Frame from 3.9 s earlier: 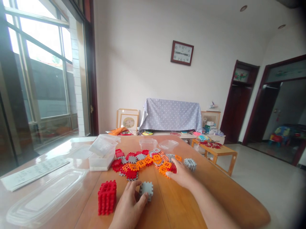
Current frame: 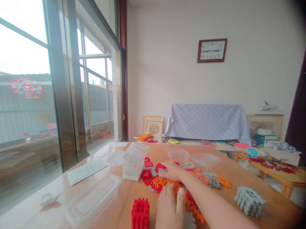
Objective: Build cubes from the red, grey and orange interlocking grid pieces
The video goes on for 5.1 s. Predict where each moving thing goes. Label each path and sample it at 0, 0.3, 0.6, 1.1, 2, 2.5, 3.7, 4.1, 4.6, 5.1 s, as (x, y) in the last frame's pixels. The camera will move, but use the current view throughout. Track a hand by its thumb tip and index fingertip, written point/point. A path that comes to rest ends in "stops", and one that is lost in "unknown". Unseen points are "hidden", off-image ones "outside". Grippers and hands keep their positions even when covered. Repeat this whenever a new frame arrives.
left hand: (181, 191)/(178, 188) (182, 191)/(179, 190) (181, 190)/(178, 192) (181, 191)/(175, 192) (182, 192)/(177, 194) stops
right hand: (162, 176)/(162, 166) (173, 180)/(172, 176) (180, 179)/(182, 180) unknown

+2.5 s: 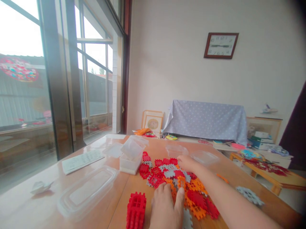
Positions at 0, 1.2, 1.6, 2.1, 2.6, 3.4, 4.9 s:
flat grey grid piece: hidden hidden hidden (188, 181) (189, 182) (188, 187) (187, 217)
left hand: (181, 190)/(174, 190) (181, 189)/(176, 191) (181, 190)/(176, 192) (177, 189)/(175, 190) (177, 189)/(175, 190) (186, 188)/(180, 182) (176, 187)/(178, 187)
right hand: (179, 165)/(177, 165) (180, 171)/(180, 167) (183, 167)/(181, 169) (197, 179)/(195, 178) (196, 188)/(193, 185) (193, 202)/(185, 181) outside/(193, 214)

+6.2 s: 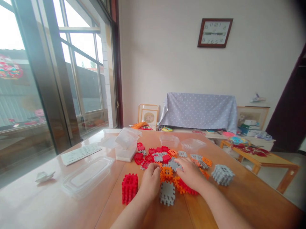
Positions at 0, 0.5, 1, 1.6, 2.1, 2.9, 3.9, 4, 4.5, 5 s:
flat grey grid piece: (175, 165) (177, 166) (181, 157) (167, 168) (170, 185) (168, 189) stops
left hand: (159, 169)/(161, 170) (162, 168)/(162, 172) (163, 165)/(163, 171) (163, 167)/(161, 163) (159, 163)/(161, 167) (159, 161)/(161, 170) (155, 159)/(161, 168) stops
right hand: (179, 169)/(174, 162) (178, 171)/(175, 166) (181, 160)/(176, 156) (170, 176)/(165, 161) (174, 194)/(167, 174) (170, 206)/(164, 182) (175, 172)/(173, 170) (179, 166)/(177, 167) (180, 167)/(176, 166) (177, 167)/(178, 169)

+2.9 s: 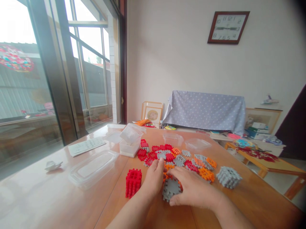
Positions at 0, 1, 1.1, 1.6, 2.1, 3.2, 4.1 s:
flat grey grid piece: (179, 161) (179, 161) (179, 161) (179, 161) (180, 162) (175, 167) (173, 185)
right hand: (174, 203)/(168, 179) (179, 170)/(178, 168) (184, 165)/(182, 166) (184, 166)/(180, 164) (181, 165)/(182, 167) (176, 175)/(172, 159) (175, 195)/(173, 183)

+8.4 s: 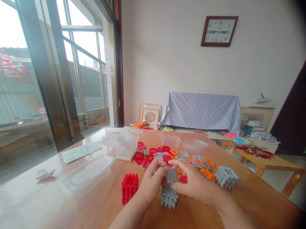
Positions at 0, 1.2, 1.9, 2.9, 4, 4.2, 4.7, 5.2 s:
flat grey grid piece: (172, 176) (170, 188) (170, 188) (170, 188) hidden hidden hidden hidden
flat grey grid piece: (167, 171) (167, 171) (168, 167) (171, 166) (170, 186) stops
left hand: (166, 168)/(165, 168) (158, 167)/(158, 166) (159, 167)/(159, 167) (166, 165)/(164, 169) (156, 159)/(157, 164) (158, 164)/(159, 164) (160, 170)/(162, 168) (160, 171)/(162, 169)
right hand: (177, 185)/(169, 165) (173, 173)/(165, 167) (172, 168)/(173, 173) (172, 172)/(172, 157) (178, 171)/(175, 163) (181, 166)/(178, 161) (175, 167)/(169, 158) (165, 163)/(155, 158)

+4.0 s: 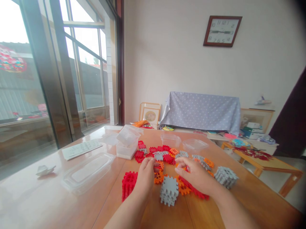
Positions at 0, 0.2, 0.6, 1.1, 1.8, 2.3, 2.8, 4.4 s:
flat grey grid piece: (159, 156) (159, 156) (159, 156) (157, 155) (167, 155) (166, 163) (169, 183) (169, 184)
left hand: (157, 158)/(157, 162) (159, 162)/(159, 163) (161, 168)/(163, 167) (161, 169)/(162, 168) (162, 163)/(161, 164) (165, 162)/(164, 168) (153, 157)/(162, 163) (153, 164)/(166, 168)
right hand: (178, 170)/(175, 162) (181, 165)/(178, 160) (175, 166)/(169, 157) (165, 161)/(155, 157) (170, 156)/(168, 154) (169, 171)/(167, 153) (176, 191)/(169, 173) unknown

